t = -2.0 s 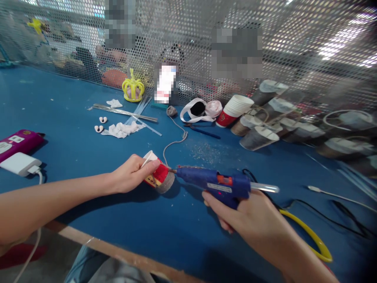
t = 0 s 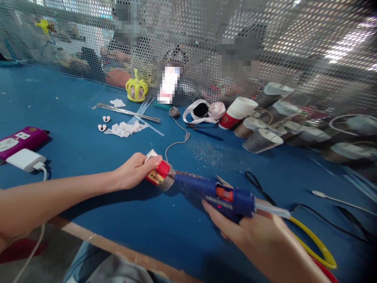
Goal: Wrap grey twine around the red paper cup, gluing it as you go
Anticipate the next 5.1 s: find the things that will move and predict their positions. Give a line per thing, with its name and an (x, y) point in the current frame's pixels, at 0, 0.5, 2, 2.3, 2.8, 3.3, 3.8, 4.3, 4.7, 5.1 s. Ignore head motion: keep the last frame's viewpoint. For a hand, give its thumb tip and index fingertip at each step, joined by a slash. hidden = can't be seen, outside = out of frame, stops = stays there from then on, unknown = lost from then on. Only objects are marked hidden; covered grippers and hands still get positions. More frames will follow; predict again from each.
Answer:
red paper cup partly wrapped in twine: (160, 173) (160, 172) (163, 182) (165, 189) (166, 202) (164, 185) stops
blue hot glue gun: (219, 197) (219, 190) (225, 154) stops
grey twine: (173, 144) (173, 144) (186, 158) (188, 154) (189, 157) (188, 167) (187, 166) (183, 167) (187, 157) (191, 153)
left hand: (162, 157)/(164, 178) (162, 157)/(164, 176) (163, 164)/(160, 189) (168, 170)/(165, 193) (170, 183)/(152, 199) (171, 174)/(160, 189) (171, 178)/(169, 192) (168, 184)/(161, 199) (166, 184)/(155, 198) (164, 185)/(151, 199)
right hand: (210, 216)/(202, 209) (206, 197)/(209, 211) (175, 179)/(162, 157) (198, 152)/(180, 161) (171, 176)/(167, 174) (193, 160)/(191, 168) (190, 157)/(190, 165) (183, 161)/(185, 170) (178, 165)/(181, 174) (173, 168)/(176, 174)

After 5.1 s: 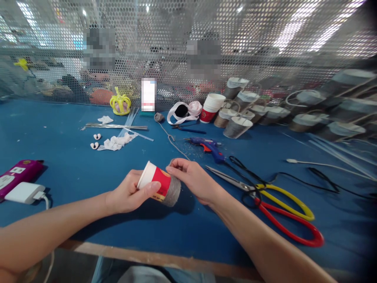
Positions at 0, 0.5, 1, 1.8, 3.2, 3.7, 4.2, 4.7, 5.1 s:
red paper cup partly wrapped in twine: (160, 185) (158, 183) (158, 177) (156, 168) (156, 181) (150, 154) (151, 165) stops
blue hot glue gun: (209, 146) (209, 146) (209, 146) (209, 146) (209, 146) (207, 144) (198, 148) (188, 169) (187, 178)
grey twine: (177, 151) (178, 150) (179, 149) (179, 147) (162, 143) (170, 141) stops
left hand: (159, 183)/(151, 200) (157, 180)/(150, 195) (155, 187)/(159, 191) (158, 162)/(164, 168) (160, 164)/(154, 182) (148, 139)/(150, 156) (152, 150)/(151, 167) (151, 147)/(154, 163) (151, 147)/(151, 164)
right hand: (165, 168)/(169, 173) (163, 168)/(168, 172) (169, 158)/(168, 170) (167, 163)/(172, 170) (153, 143)/(158, 154) (211, 153)/(217, 151) (187, 156)/(188, 160) (182, 176)/(183, 180) (185, 183)/(184, 185)

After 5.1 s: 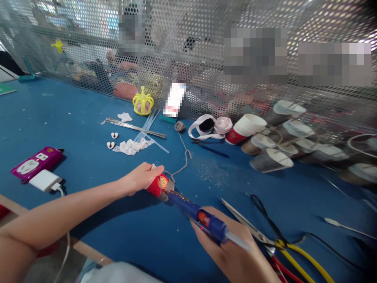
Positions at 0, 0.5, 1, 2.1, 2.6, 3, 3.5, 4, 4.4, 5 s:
blue hot glue gun: (199, 217) (198, 217) (204, 211) (201, 216) (200, 217) (200, 219) (199, 221) (195, 224) (192, 230) (189, 232)
right hand: (196, 222)/(194, 224) (197, 221)/(192, 223) (206, 215)/(198, 220) (199, 217)/(197, 226) unknown

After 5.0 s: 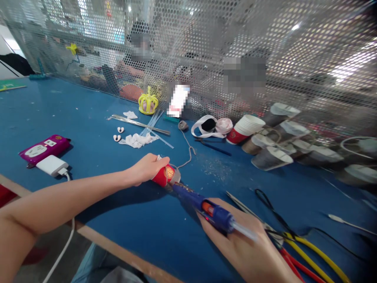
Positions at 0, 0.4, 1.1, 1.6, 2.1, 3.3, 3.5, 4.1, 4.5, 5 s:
blue hot glue gun: (204, 208) (216, 197) (225, 191) (228, 195) (227, 197) (215, 208) (214, 208) (222, 201) (225, 190) (218, 204)
left hand: (170, 158)/(162, 171) (171, 161)/(165, 176) (173, 166)/(169, 179) (172, 166)/(169, 177) (172, 164)/(169, 177) (171, 163)/(166, 178) (171, 163)/(165, 179) (172, 164)/(167, 179) (173, 167)/(169, 180) (171, 163)/(166, 178)
right hand: (205, 211)/(203, 219) (210, 201)/(210, 213) (207, 196)/(219, 215) (208, 200)/(226, 225) (211, 200)/(227, 223) (207, 209)/(209, 219) (207, 210)/(212, 224) (211, 203)/(213, 217) (206, 196)/(221, 217) (211, 204)/(211, 213)

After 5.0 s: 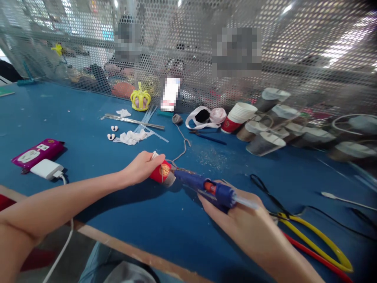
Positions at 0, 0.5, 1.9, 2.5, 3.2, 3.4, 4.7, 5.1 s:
red paper cup partly wrapped in twine: (163, 171) (163, 170) (165, 167) (164, 163) (167, 168) (172, 180) stops
blue hot glue gun: (207, 189) (199, 198) (237, 177) (235, 146) (238, 164) stops
grey twine: (185, 148) (185, 148) (185, 148) (185, 148) (185, 148) (175, 152) (187, 164) (185, 165)
left hand: (165, 156)/(162, 171) (164, 154)/(162, 169) (164, 154)/(161, 168) (163, 152)/(154, 168) (163, 160)/(149, 174) (169, 179)/(158, 189) (175, 171)/(165, 181) (173, 176)/(165, 186)
right hand: (205, 192)/(205, 200) (202, 201)/(202, 211) (209, 183)/(221, 201) (217, 153)/(222, 158) (198, 149)/(191, 163) (183, 150)/(160, 162) (192, 156)/(192, 162) (188, 157)/(188, 164)

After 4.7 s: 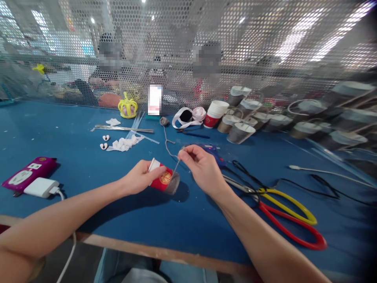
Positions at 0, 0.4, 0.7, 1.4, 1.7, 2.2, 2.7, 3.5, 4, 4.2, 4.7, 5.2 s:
red paper cup partly wrapped in twine: (164, 178) (165, 178) (165, 178) (165, 179) (165, 179) (165, 179) (163, 177) (158, 159) (157, 159) (156, 161) (158, 160) (163, 176)
grey twine: (177, 160) (176, 161) (174, 161) (170, 158) (170, 158) (170, 159) (171, 155) (169, 146) (169, 150) (169, 153) (173, 151) (169, 154)
left hand: (167, 167)/(160, 179) (166, 171)/(161, 183) (166, 174)/(156, 186) (164, 178)/(151, 188) (163, 178)/(150, 188) (164, 174)/(149, 186) (162, 167)/(161, 180) (158, 160)/(163, 166) (158, 150)/(160, 156) (157, 149)/(158, 157) (160, 156)/(165, 159) (169, 170)/(162, 177)
right hand: (180, 151)/(181, 157) (177, 154)/(178, 160) (174, 156)/(175, 162) (169, 161)/(172, 168) (169, 162)/(172, 167) (168, 163)/(172, 169) (168, 163)/(171, 168) (176, 149)/(174, 163) (169, 162)/(174, 167) (170, 160)/(172, 165) (176, 153)/(169, 154) (170, 161)/(157, 156)

